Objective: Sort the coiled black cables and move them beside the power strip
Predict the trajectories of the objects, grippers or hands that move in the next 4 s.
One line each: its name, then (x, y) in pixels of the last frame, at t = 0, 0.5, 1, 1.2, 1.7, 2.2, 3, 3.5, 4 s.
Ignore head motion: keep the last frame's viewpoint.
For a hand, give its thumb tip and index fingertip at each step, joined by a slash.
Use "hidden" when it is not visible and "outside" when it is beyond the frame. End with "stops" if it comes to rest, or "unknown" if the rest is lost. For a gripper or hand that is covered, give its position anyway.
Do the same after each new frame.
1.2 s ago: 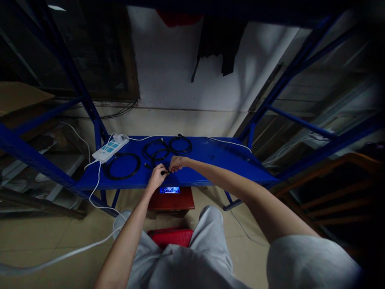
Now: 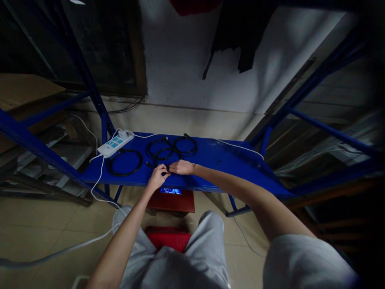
right hand: (174, 170)/(171, 171) (173, 171)/(173, 171) (172, 170)/(171, 170) (174, 171)/(169, 170) (166, 171)/(167, 167) (177, 168)/(174, 170) (172, 170)/(171, 172) stops

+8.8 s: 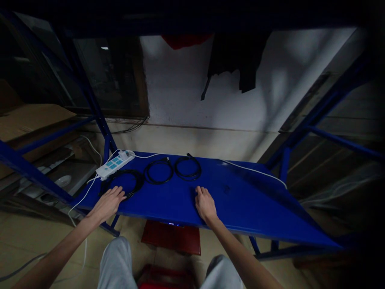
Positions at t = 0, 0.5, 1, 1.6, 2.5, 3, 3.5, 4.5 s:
coiled black cable with silver plugs: (159, 172) (159, 172) (162, 177) (168, 188) (174, 186) (171, 188) (171, 189) (168, 188)
left hand: (121, 198)/(125, 195) (148, 184)/(150, 179) (167, 189)/(171, 186) (169, 206)/(169, 205) (179, 199)/(176, 199) (172, 208)/(169, 205) (172, 207)/(169, 203) (157, 188)/(156, 177)
right hand: (199, 196)/(196, 192) (199, 196)/(196, 193) (200, 197)/(197, 193) (228, 195)/(230, 189) (235, 194)/(235, 192) (212, 196)/(211, 199) (177, 190)/(177, 196) (184, 188)/(181, 190)

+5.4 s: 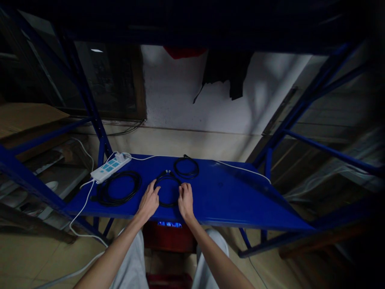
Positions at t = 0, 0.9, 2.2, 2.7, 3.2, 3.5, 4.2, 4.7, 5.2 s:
left hand: (156, 195)/(162, 188) (170, 201)/(169, 199) (163, 194)/(165, 196) (166, 200)/(167, 197) (167, 197)/(166, 198) (166, 197)/(164, 199) (165, 193)/(164, 198) (165, 195)/(166, 198) (167, 196)/(167, 200)
right hand: (182, 187)/(179, 189) (171, 192)/(171, 196) (168, 194)/(166, 193) (168, 196)/(165, 198) (164, 194)/(166, 195) (165, 194)/(166, 195) (166, 196)/(166, 196) (166, 196)/(166, 197) (167, 196)/(167, 192)

